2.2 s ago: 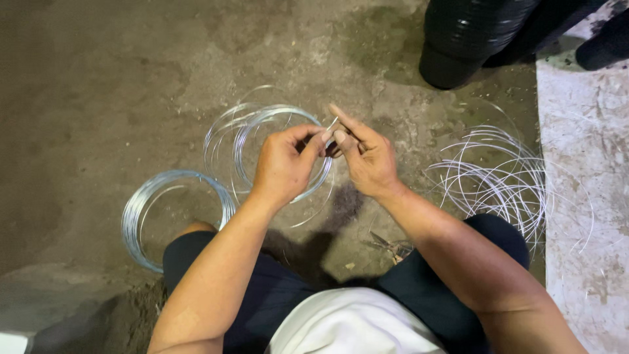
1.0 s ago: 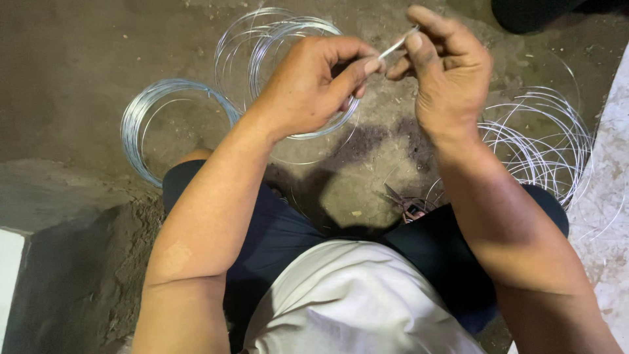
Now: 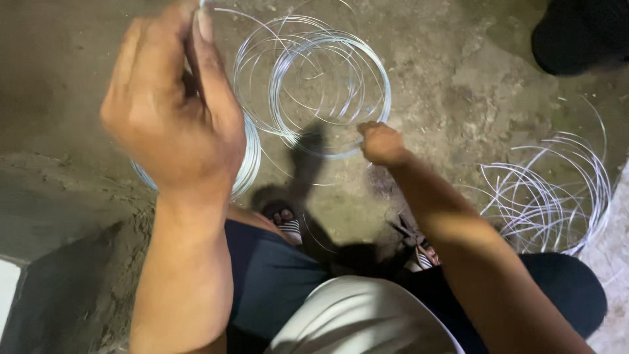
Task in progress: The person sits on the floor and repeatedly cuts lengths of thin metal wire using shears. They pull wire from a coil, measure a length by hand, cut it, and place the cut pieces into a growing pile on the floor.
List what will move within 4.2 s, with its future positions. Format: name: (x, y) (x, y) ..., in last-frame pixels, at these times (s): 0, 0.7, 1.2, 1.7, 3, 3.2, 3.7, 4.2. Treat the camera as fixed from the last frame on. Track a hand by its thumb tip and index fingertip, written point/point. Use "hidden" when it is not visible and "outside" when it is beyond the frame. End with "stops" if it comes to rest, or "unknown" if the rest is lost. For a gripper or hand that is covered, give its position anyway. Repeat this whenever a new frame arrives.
bundle of wire strands: (203, 6) outside outside (244, 9) (284, 54) (293, 41) (336, 11) outside
silver wire coil: (329, 93) (329, 93) (330, 100) (428, 70) (427, 75) (434, 70) (503, 12) (607, 20)
left hand: (192, 42)/(199, 24) (204, 9)/(203, 0) (221, 9)/outside (233, 30)/(227, 21) (267, 65)/(270, 51) (277, 54)/(281, 41) (324, 28)/(327, 35) (334, 3)/(342, 13)
right hand: (367, 144)/(362, 129) (345, 87)/(348, 74) (380, 63)/(383, 60) (482, 79)/(487, 73) (365, 69)/(374, 69) (372, 66)/(378, 66) (543, 24)/(536, 16) outside

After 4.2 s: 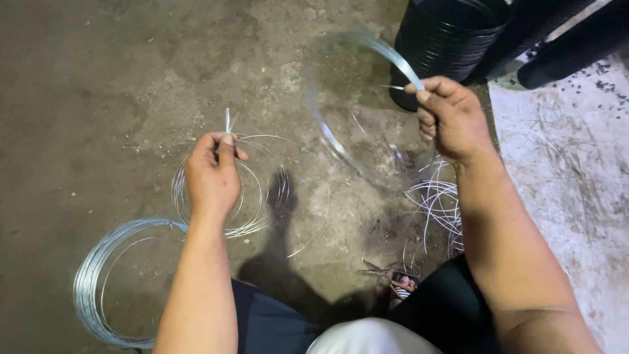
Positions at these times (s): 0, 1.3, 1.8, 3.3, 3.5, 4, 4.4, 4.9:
bundle of wire strands: (228, 125) (324, 136) (299, 123) (422, 265) (394, 246) (245, 141) (246, 127) (250, 123)
silver wire coil: (370, 110) (431, 124) (449, 106) (509, 63) (517, 63) (535, 72) (523, 73) (479, 101)
left hand: (228, 139)/(236, 143) (322, 143)/(330, 145) (300, 135)/(308, 134) (424, 272)/(420, 271) (380, 247)/(387, 250) (242, 152)/(251, 155) (251, 140)/(258, 144) (254, 132)/(260, 131)
right hand: (422, 94)/(413, 91) (593, 77)/(574, 103) outside/(624, 116) outside outside outside outside (606, 77)/(583, 86)

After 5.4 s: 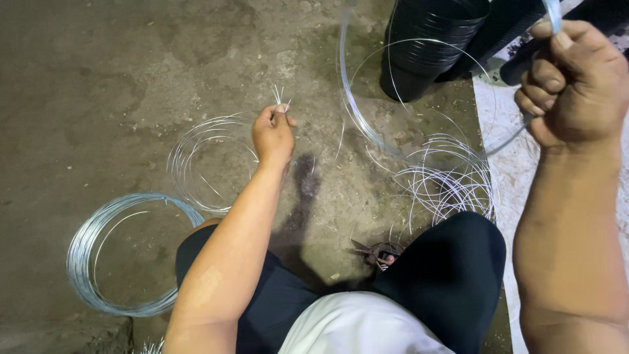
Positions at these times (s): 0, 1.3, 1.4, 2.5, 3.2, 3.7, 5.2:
bundle of wire strands: (280, 99) (288, 76) (299, 85) (31, 90) (326, 133) (345, 147) (282, 131)
silver wire coil: (442, 64) (406, 75) (405, 78) (377, 77) (307, 93) stops
left hand: (282, 109)/(289, 110) (295, 89)/(299, 87) (303, 96)/(308, 95) (35, 103)/(51, 96) (321, 137)/(322, 135) (334, 157)/(334, 154) (274, 121)/(282, 115)
right hand: (568, 31)/(546, 45) (525, 57)/(508, 56) (514, 59)/(499, 59) (411, 60)/(406, 61) (365, 106)/(348, 100) (376, 111)/(368, 103) (305, 215)/(301, 209)

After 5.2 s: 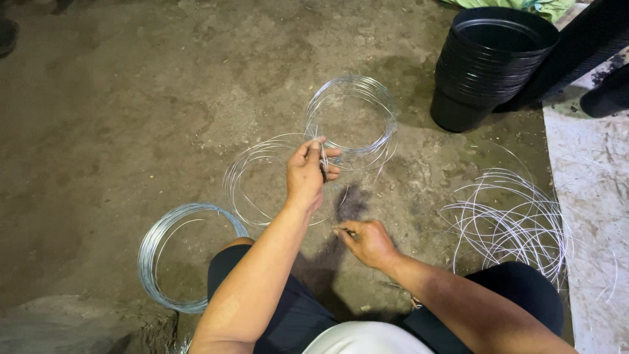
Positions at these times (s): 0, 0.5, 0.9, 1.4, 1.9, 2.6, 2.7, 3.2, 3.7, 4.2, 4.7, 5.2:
bundle of wire strands: (322, 152) (337, 148) (347, 152) (369, 166) (358, 162) (365, 167) (365, 167) (374, 177) (383, 178) stops
left hand: (315, 143)/(324, 138) (336, 154)/(348, 152) (349, 160)/(358, 162) (365, 177)/(371, 181) (355, 167)/(364, 173) (363, 175)/(371, 181) (364, 175)/(372, 182) (371, 185)/(375, 194) (371, 189)/(379, 200) (372, 187)/(378, 191) (370, 188)/(375, 195) (370, 189)/(376, 197)
right hand: (339, 233)/(336, 227) (339, 223)/(335, 222) (351, 222)/(345, 220) (403, 152)/(394, 156) (358, 215)/(356, 218) (344, 258)/(340, 259) (344, 264)/(340, 265) (379, 208)/(365, 188) (382, 187)/(374, 185) (381, 180)/(387, 147) (378, 183)/(382, 152) (378, 182)/(377, 160)

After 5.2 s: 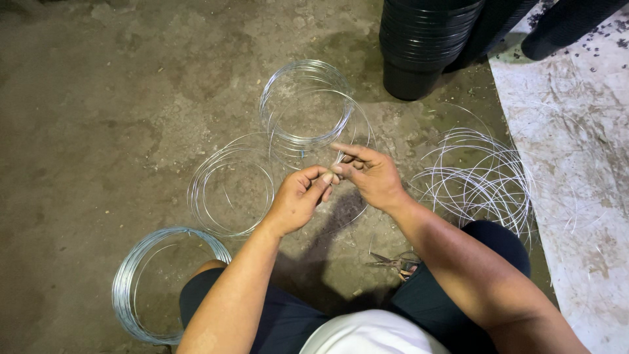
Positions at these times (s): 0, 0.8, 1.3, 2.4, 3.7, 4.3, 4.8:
bundle of wire strands: (337, 162) (343, 154) (357, 99) (352, 100) (327, 110) (348, 111) (373, 148)
left hand: (330, 177)/(338, 184) (331, 170)/(341, 177) (326, 147)/(340, 153) (325, 119)/(341, 131) (327, 115)/(340, 114) (349, 113)/(358, 113) (353, 177)/(362, 165)
right hand: (337, 168)/(332, 145) (354, 131)/(353, 136) (414, 17)/(396, 37) (351, 108)/(339, 113) (330, 154)/(323, 158) (342, 149)/(333, 158) (388, 126)/(378, 127)

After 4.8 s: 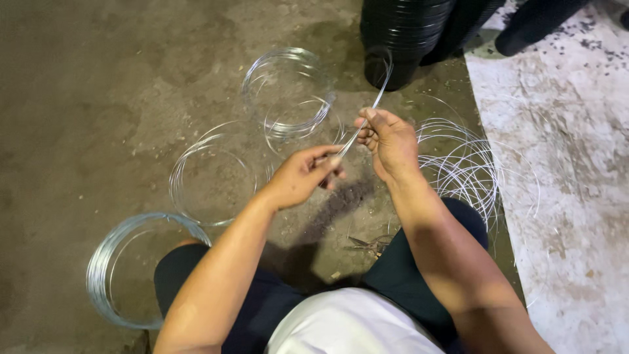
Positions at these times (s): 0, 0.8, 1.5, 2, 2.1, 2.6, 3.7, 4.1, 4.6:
bundle of wire strands: (356, 135) (358, 134) (346, 138) (357, 136) (356, 137) (355, 138) (377, 144) (376, 156) (380, 165)
left hand: (335, 162)/(344, 152) (341, 156)/(341, 152) (330, 153)/(331, 163) (329, 161)/(331, 157) (332, 161)/(333, 157) (333, 157)/(333, 154) (360, 158)/(364, 158) (366, 163)/(369, 162) (366, 171)/(370, 173)
right hand: (370, 113)/(361, 115) (373, 114)/(364, 116) (355, 132)/(346, 135) (402, 103)/(393, 109) (401, 104)/(392, 109) (392, 109)/(386, 114) (405, 140)/(392, 134) (379, 162)/(369, 167) (377, 160)/(372, 168)

